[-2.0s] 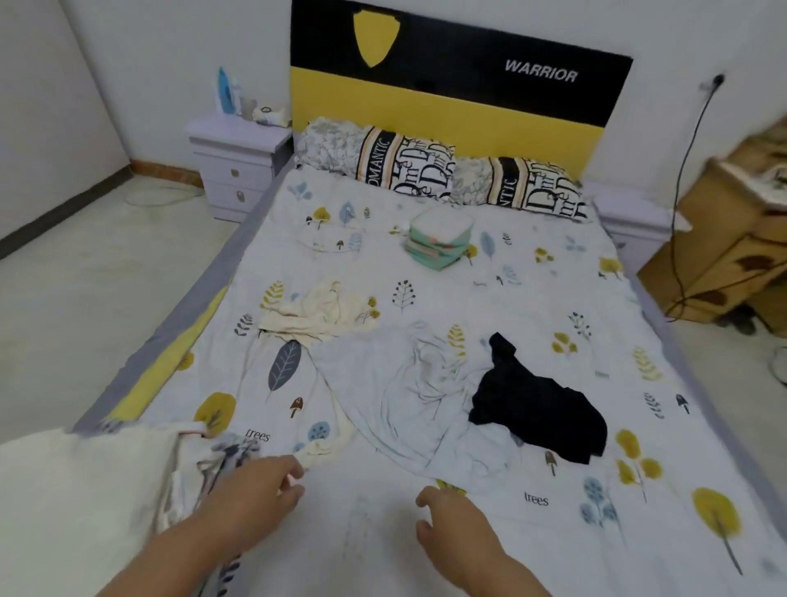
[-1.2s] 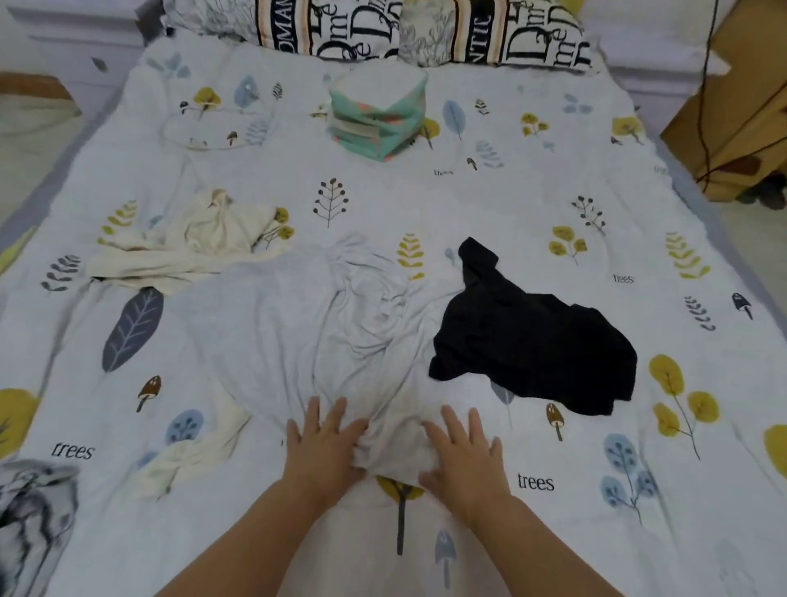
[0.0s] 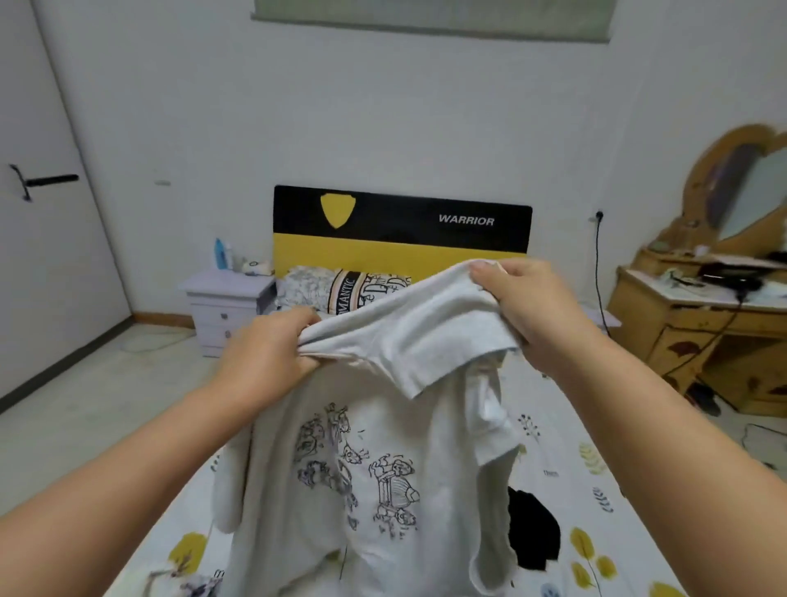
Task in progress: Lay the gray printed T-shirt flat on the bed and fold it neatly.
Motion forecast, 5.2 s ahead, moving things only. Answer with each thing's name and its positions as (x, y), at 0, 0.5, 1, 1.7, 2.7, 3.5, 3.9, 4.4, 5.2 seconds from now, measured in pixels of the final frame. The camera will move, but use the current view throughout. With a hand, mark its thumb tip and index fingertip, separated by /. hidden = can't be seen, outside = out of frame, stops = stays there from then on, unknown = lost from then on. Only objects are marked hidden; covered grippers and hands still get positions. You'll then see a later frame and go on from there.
gray printed T-shirt: (375, 443) (408, 499) (388, 495) (412, 517) outside outside outside outside outside
left hand: (337, 353)/(325, 337) (407, 341)/(398, 354) (445, 298)/(419, 322) (297, 327)/(285, 342) (369, 503)/(367, 510) (338, 557)/(327, 563) (340, 526)/(326, 521) (488, 596)/(490, 595) (481, 565)/(471, 557)
right hand: (469, 267)/(467, 298) (434, 286)/(420, 302) (355, 585)/(478, 473) (570, 370)/(582, 404) (508, 517)/(514, 530) (504, 590)/(523, 595) (515, 563)/(519, 576) (554, 580)/(564, 570) outside

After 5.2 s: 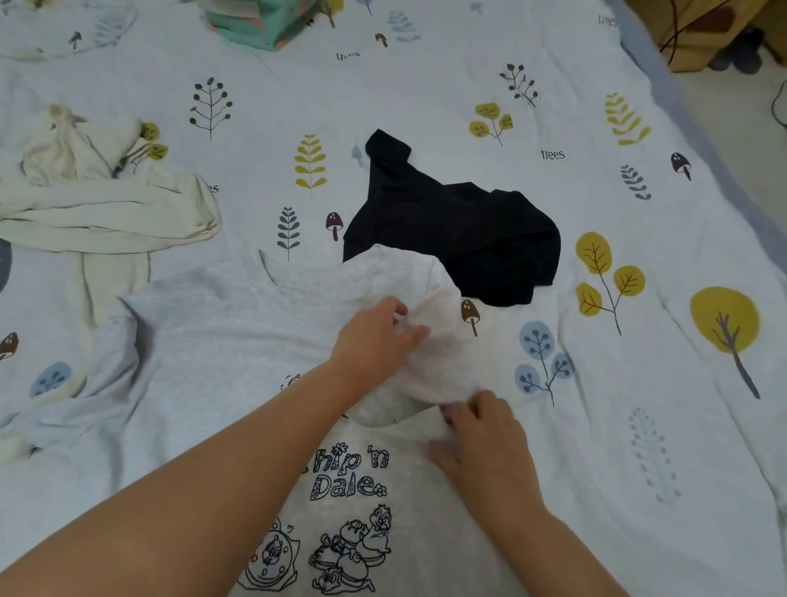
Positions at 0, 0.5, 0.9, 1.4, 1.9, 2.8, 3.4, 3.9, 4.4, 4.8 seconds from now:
gray printed T-shirt: (326, 455) (344, 460) (365, 449) (349, 460) (265, 447) (267, 459) (283, 456) (271, 447) (272, 463) (267, 500)
left hand: (423, 321)/(407, 309) (438, 305)/(429, 315) (448, 268)/(455, 274) (427, 350)/(440, 305) (103, 345)/(97, 325) (180, 468)/(206, 457) (133, 441)/(116, 453) (78, 432)/(74, 421) (182, 448)/(168, 388) (153, 456)/(145, 404)
right hand: (428, 444)/(440, 421) (474, 401)/(484, 392) (497, 390)/(500, 407) (419, 402)/(434, 348) (267, 384)/(263, 378) (247, 378)/(269, 351) (271, 310)/(275, 313) (188, 279)/(207, 275) (255, 353)/(251, 320) (217, 412)/(224, 366)

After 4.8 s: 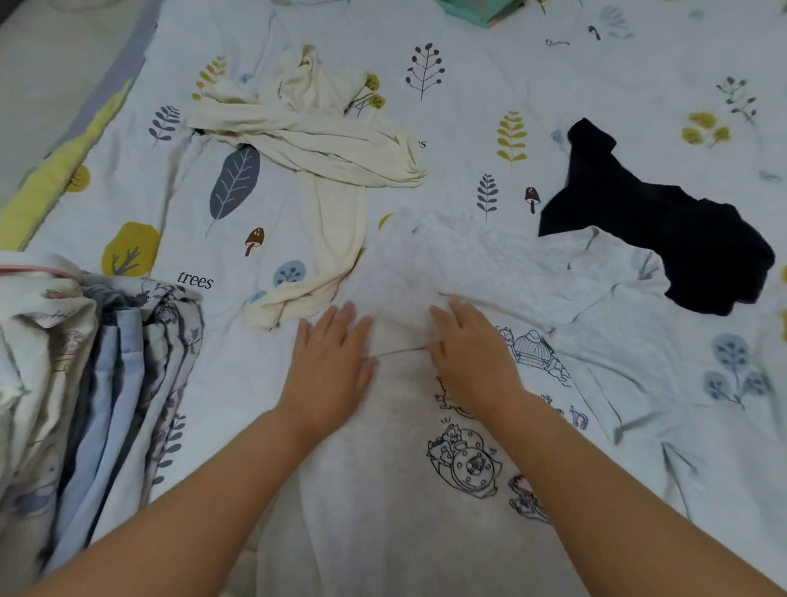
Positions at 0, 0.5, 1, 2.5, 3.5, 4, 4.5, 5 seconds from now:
gray printed T-shirt: (461, 418) (477, 465) (487, 540) (531, 434) (485, 349) (485, 349) (485, 333) (501, 338)
left hand: (373, 354)/(367, 310) (299, 503)/(277, 497) (291, 561)/(285, 582) (225, 287)/(236, 311) (324, 209)/(314, 222) (396, 241)/(386, 238) (453, 279)/(453, 233) (361, 301)/(342, 275)
right hand: (429, 333)/(432, 297) (640, 582)/(652, 538) outside outside (714, 284)/(734, 261) (602, 275)/(611, 273) (521, 315)/(535, 265) (689, 396)/(715, 383)

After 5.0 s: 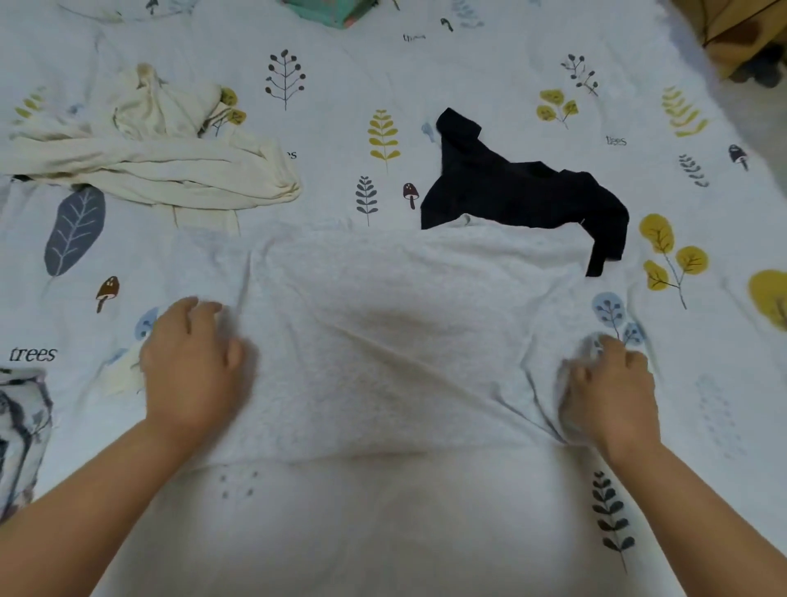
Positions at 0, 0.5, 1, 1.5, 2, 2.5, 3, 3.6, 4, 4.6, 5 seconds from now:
gray printed T-shirt: (393, 345) (399, 346) (403, 371) (415, 479) (427, 459) (421, 451) (423, 461) (380, 501) (341, 474) (344, 495) (291, 479)
left hand: (232, 339)/(211, 314) (131, 419)/(131, 443) (158, 439)/(150, 477) (150, 503)/(129, 480) (234, 340)/(225, 355) (363, 397)/(345, 353) (432, 476)/(418, 432) (401, 418)/(419, 407) (483, 465)/(452, 401) (323, 363)/(328, 351) (238, 402)/(203, 382)
right hand: (577, 361)/(599, 342) (628, 408)/(644, 429) (599, 432)/(601, 447) (607, 454)/(635, 445) (583, 299)/(595, 306) (482, 391)/(490, 334) (606, 480)/(637, 443) (481, 534)/(466, 524) outside/(429, 594) outside outside

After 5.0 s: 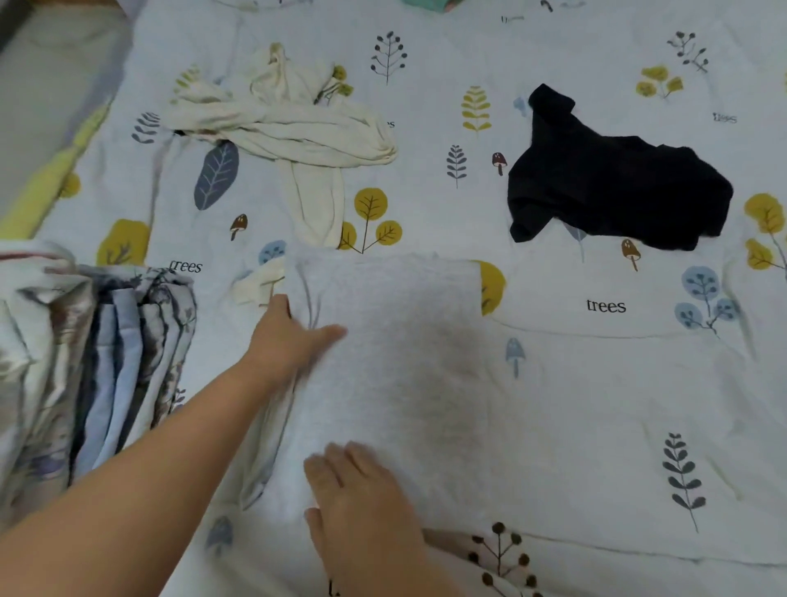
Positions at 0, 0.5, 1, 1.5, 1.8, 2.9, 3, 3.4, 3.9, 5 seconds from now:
gray printed T-shirt: (381, 388) (375, 382) (365, 369) (392, 297) (395, 302) (321, 282) (259, 274) hidden hidden outside
left hand: (340, 320)/(311, 303) (312, 421)/(251, 385) (282, 423)/(273, 361) (288, 245)/(295, 256) (321, 292)/(292, 299) (208, 292)/(194, 259) (141, 292)/(115, 252) outside unknown
right hand: (285, 575)/(305, 500) (469, 448)/(491, 393) (469, 476)/(434, 439) (486, 280)/(489, 294) (470, 304)/(477, 313) (471, 274)/(468, 280) (450, 250)/(446, 253) outside outside outside

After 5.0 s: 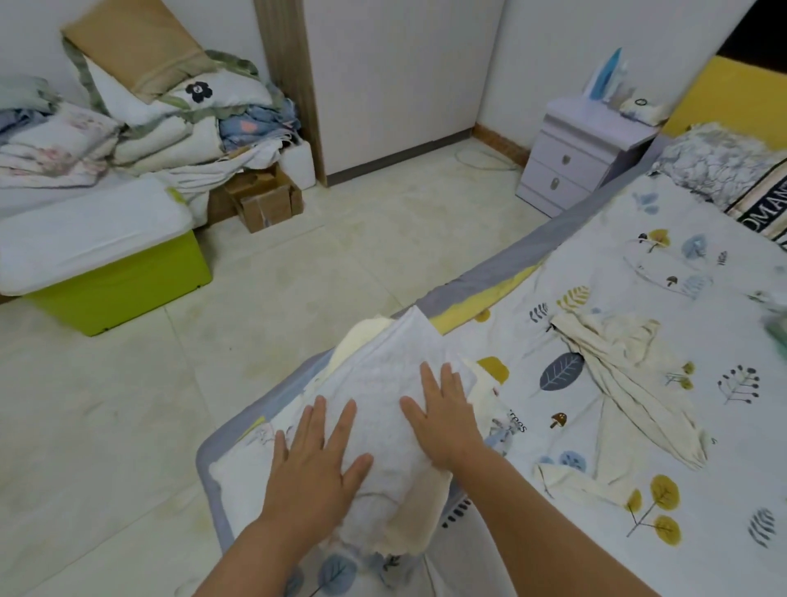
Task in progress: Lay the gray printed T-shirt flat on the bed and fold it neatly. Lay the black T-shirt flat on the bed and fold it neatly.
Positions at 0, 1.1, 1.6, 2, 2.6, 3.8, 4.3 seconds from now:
gray printed T-shirt: (375, 412) (498, 407) hidden hidden hidden hidden hidden
left hand: (365, 456)/(338, 395) (746, 518)/(738, 496) outside outside outside unknown
right hand: (403, 393)/(424, 359) outside outside outside outside unknown

